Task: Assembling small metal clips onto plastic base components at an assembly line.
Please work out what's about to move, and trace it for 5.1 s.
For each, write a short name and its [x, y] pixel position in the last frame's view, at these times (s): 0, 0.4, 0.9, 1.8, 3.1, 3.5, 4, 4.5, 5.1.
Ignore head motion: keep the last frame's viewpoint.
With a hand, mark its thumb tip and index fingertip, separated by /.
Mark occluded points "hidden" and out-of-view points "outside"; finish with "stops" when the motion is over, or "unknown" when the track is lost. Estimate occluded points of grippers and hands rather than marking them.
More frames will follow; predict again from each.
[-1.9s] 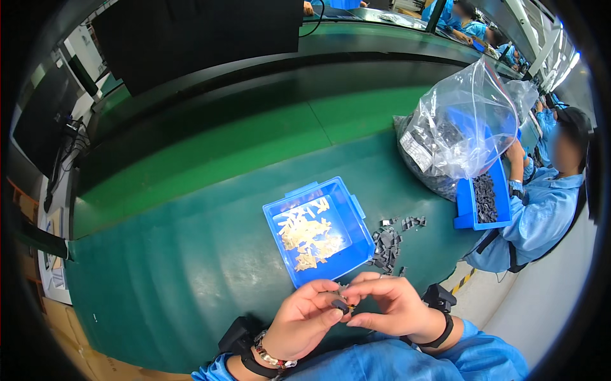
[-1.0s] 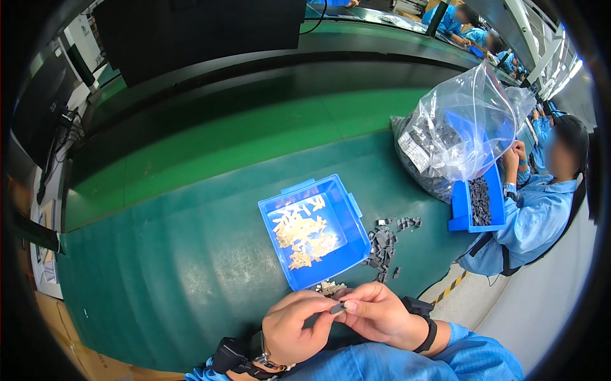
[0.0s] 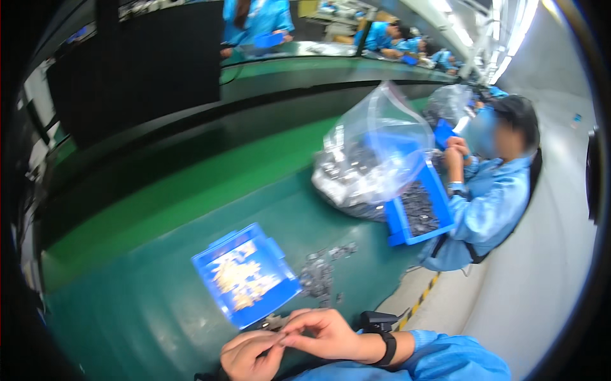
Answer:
small dark plastic base: [283, 336] [424, 222] hidden hidden hidden hidden hidden hidden hidden
thin metal clip with tan backing: hidden hidden hidden hidden [292, 324] [295, 321] [303, 340] [294, 338] [276, 325]
left hand: [281, 341]/[278, 338] [275, 338]/[270, 340] [236, 335]/[230, 334] [251, 331]/[243, 331] [250, 329]/[243, 327] [251, 330]/[244, 328] [284, 336]/[281, 326] [277, 338]/[278, 340] [269, 332]/[271, 332]
right hand: [289, 343]/[283, 335] [417, 224]/[424, 218] [520, 353]/[505, 356] unknown

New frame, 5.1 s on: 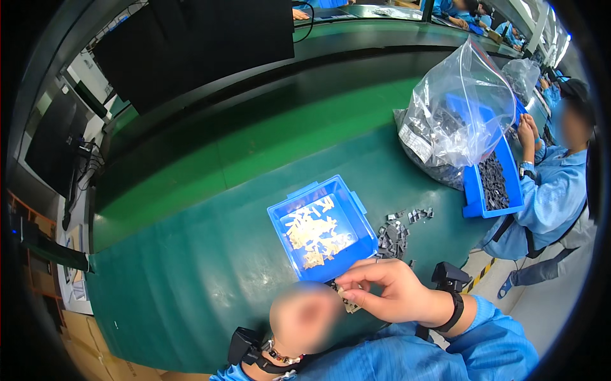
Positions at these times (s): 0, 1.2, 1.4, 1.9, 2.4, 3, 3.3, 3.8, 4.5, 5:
thin metal clip with tan backing: [341, 291] [334, 286] [335, 288] [333, 285] [327, 284] [332, 288] [332, 284] [334, 287] stops
left hand: [331, 298]/[333, 298] [331, 293]/[332, 290] [333, 295]/[332, 292] [331, 293]/[332, 290] [321, 289]/[325, 286] [329, 293]/[330, 286] [326, 291]/[323, 282] [331, 293]/[330, 287] stops
right hand: [347, 294]/[338, 285] [343, 296]/[339, 291] [344, 298]/[342, 292] [345, 296]/[343, 291] [354, 261]/[347, 252] [341, 290]/[340, 290] [341, 286]/[340, 284] [337, 293]/[338, 289] stops

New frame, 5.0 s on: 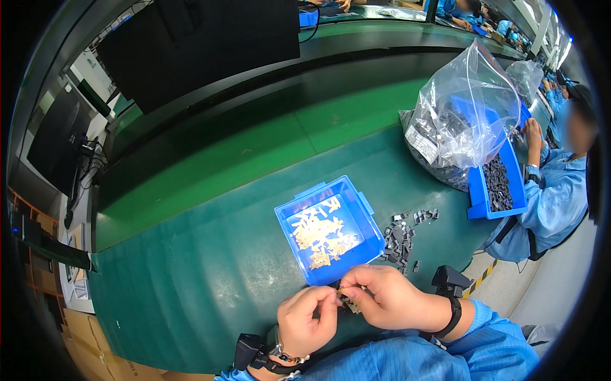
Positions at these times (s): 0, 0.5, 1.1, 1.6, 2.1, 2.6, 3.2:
thin metal clip with tan backing: [340, 291] [356, 276] [343, 297] [354, 302] [346, 299] [356, 306] [357, 303]
small dark plastic base: hidden hidden hidden hidden hidden [397, 289] [361, 304]
left hand: [334, 294]/[333, 291] [313, 270]/[312, 266] [347, 308]/[343, 290] [349, 315]/[351, 294] [340, 311]/[341, 296] [350, 311]/[352, 303] [356, 311]/[353, 299]
right hand: [345, 294]/[346, 291] [363, 280]/[364, 278] [352, 302]/[350, 295] [363, 306]/[366, 301] [423, 272]/[415, 253] [398, 296]/[413, 265] [364, 312]/[381, 269]

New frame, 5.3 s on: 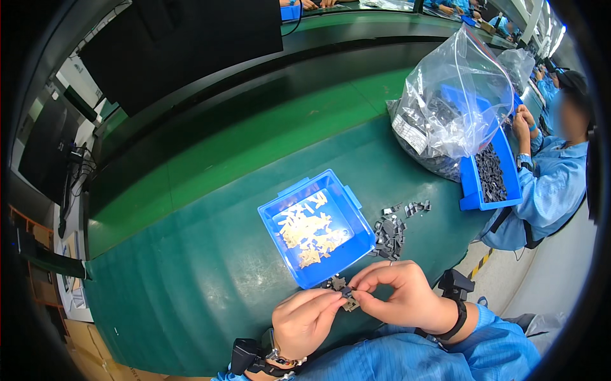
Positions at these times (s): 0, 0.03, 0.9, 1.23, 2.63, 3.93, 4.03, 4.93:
left hand: [342, 300]/[337, 292] [342, 300]/[337, 292] [345, 305]/[340, 296] [345, 313]/[341, 300] [296, 292]/[298, 284] [303, 294]/[303, 287] [313, 294]/[314, 287] [345, 304]/[344, 299]
right hand: [355, 299]/[356, 293] [356, 299]/[356, 293] [354, 304]/[355, 289] [358, 309]/[354, 292] [501, 179]/[506, 163] [363, 290]/[359, 287] stops

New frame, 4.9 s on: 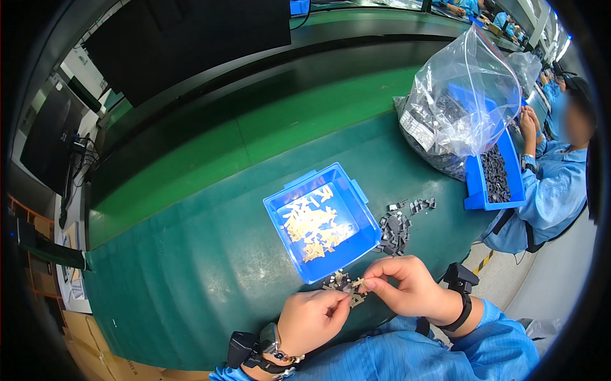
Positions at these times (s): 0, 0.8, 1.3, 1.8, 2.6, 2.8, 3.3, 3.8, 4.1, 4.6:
thin metal clip with tan backing: [356, 285] [341, 293] [341, 293] [338, 286] [341, 286] [341, 285] [342, 286] [343, 292] stops
left hand: [348, 299]/[347, 295] [339, 299]/[340, 292] [339, 299]/[338, 295] [335, 293]/[334, 289] [338, 290]/[339, 286] [337, 289]/[336, 283] [340, 289]/[337, 284] [337, 289]/[338, 287] [337, 289]/[338, 287] [333, 290]/[333, 290]
right hand: [365, 286]/[361, 285] [350, 296]/[346, 289] [353, 296]/[345, 289] [355, 281]/[350, 275] [351, 289]/[348, 285] stops

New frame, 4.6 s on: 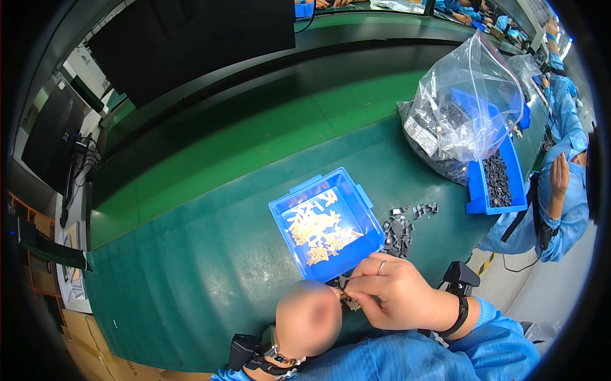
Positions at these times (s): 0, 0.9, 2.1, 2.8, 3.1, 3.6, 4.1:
thin metal clip with tan backing: [343, 294] hidden [361, 298] [349, 298] [350, 300] [361, 302] [359, 308]
small dark plastic base: hidden hidden hidden hidden [405, 263] [388, 286] [366, 309]
left hand: [335, 294]/[335, 294] [311, 284]/[308, 278] [349, 307]/[350, 295] [345, 307]/[346, 297] [346, 306]/[345, 298] [355, 310]/[355, 297] [358, 316]/[361, 306]
right hand: [356, 295]/[351, 293] [376, 284]/[372, 278] [373, 298]/[373, 296] [404, 278]/[400, 258] [410, 270]/[410, 250] [399, 289]/[393, 251] [372, 308]/[363, 269]

